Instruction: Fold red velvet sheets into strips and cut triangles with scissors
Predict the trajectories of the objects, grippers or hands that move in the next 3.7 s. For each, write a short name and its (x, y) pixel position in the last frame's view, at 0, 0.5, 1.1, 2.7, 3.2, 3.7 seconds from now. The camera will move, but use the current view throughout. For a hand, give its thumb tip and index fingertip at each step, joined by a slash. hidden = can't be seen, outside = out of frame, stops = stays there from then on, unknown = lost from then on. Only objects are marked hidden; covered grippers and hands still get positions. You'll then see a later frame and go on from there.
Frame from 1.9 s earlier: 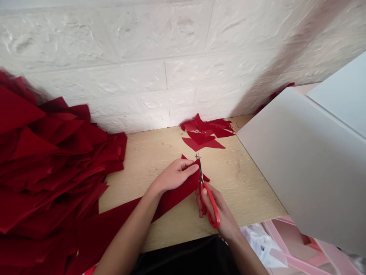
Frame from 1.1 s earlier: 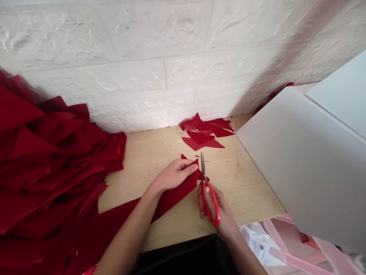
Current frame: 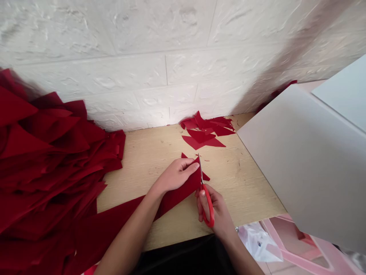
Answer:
red-handled scissors: (204, 192) (209, 190) (240, 157) (227, 151) stops
notched red velvet strip: (125, 219) (123, 221) (143, 218) hidden (159, 213) (162, 214)
red velvet triangle offcut: (205, 176) (205, 176) (205, 176) (199, 137) (203, 139) (203, 139)
left hand: (200, 163)/(192, 175) (198, 161)/(193, 173) (219, 207)/(217, 187) unknown
right hand: (199, 186)/(198, 199) (205, 184)/(200, 194) (236, 167)/(239, 159) (200, 148)/(201, 151) (226, 142)/(221, 145) (220, 146)/(216, 152)

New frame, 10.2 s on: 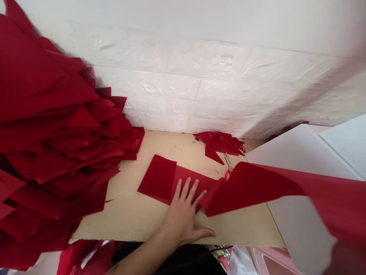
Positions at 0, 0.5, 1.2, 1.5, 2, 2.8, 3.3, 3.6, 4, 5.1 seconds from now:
red velvet sheet: (237, 189) (208, 186) (210, 191) (203, 184) (207, 155) (168, 172) (170, 174) (170, 174) (164, 173) (165, 180)
left hand: (214, 236)/(205, 189) (180, 181)/(181, 170) (163, 183)/(160, 167) (157, 160)/(156, 159) (180, 126)/(185, 126) (140, 181)/(146, 166) (154, 169)/(159, 155) (167, 193)/(170, 174) (158, 193)/(157, 174) (153, 193)/(154, 178)

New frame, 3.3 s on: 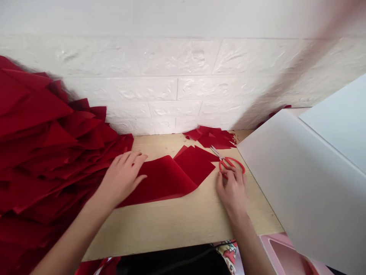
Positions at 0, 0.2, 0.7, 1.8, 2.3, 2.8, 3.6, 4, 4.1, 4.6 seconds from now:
red velvet sheet: (163, 178) (163, 178) (158, 178) (159, 185) (158, 185) (158, 187) (174, 187) (173, 189) stops
red velvet triangle offcut: hidden hidden hidden (202, 151) (203, 135) (203, 135) hidden hidden hidden hidden
left hand: (145, 175)/(149, 160) (163, 198)/(163, 177) (153, 199)/(151, 180) (148, 200)/(147, 184) (148, 199)/(147, 183) (170, 170)/(169, 162) (185, 168)/(187, 165) (216, 166)/(213, 164) (213, 163)/(211, 166) (210, 160)/(208, 163)
right hand: (220, 172)/(219, 172) (219, 172)/(221, 169) (205, 161)/(208, 163) (211, 157)/(209, 157) (213, 155)/(216, 153) (213, 175)/(213, 173) (227, 172)/(227, 174) (221, 173)/(221, 174) (221, 175)/(221, 175) (227, 177)/(225, 177)

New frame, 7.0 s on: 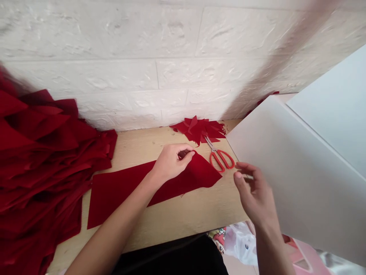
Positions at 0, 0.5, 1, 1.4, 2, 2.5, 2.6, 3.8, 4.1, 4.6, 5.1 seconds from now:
red velvet sheet: (153, 186) (150, 185) (166, 186) (158, 191) (161, 186) (151, 189) (151, 187) (157, 187) stops
left hand: (193, 153)/(195, 157) (187, 157)/(187, 156) (119, 177)/(120, 171) (105, 185)/(106, 177) (114, 178)/(114, 171) (103, 185)/(105, 176) (104, 183)/(105, 176) (106, 181)/(109, 172) (104, 182)/(110, 178) (110, 199)/(109, 178) (110, 199)/(107, 178)
right hand: (230, 169)/(231, 164) (204, 155)/(205, 164) (223, 159)/(223, 167) (213, 167)/(213, 171) (219, 164)/(221, 170) (203, 159)/(205, 164) (206, 156)/(208, 160) (215, 164)/(216, 159) (214, 161)/(216, 161) (215, 162)/(217, 163) (220, 162)/(218, 162)

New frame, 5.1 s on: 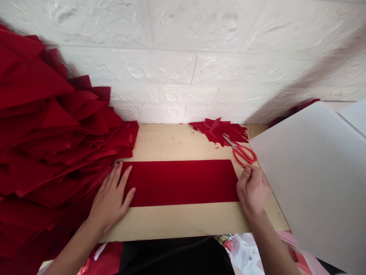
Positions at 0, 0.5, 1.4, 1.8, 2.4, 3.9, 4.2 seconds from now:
left hand: (132, 187)/(130, 167) (132, 188)/(131, 166) (134, 183)/(126, 162) (135, 179)/(127, 160) (137, 189)/(125, 161) (138, 188)/(139, 190) (141, 199)/(137, 188)
right hand: (247, 169)/(243, 168) (177, 183)/(180, 162) (219, 172)/(223, 156) (220, 172)/(224, 155) (217, 175)/(226, 155) (202, 198)/(200, 186) (229, 184)/(217, 181)

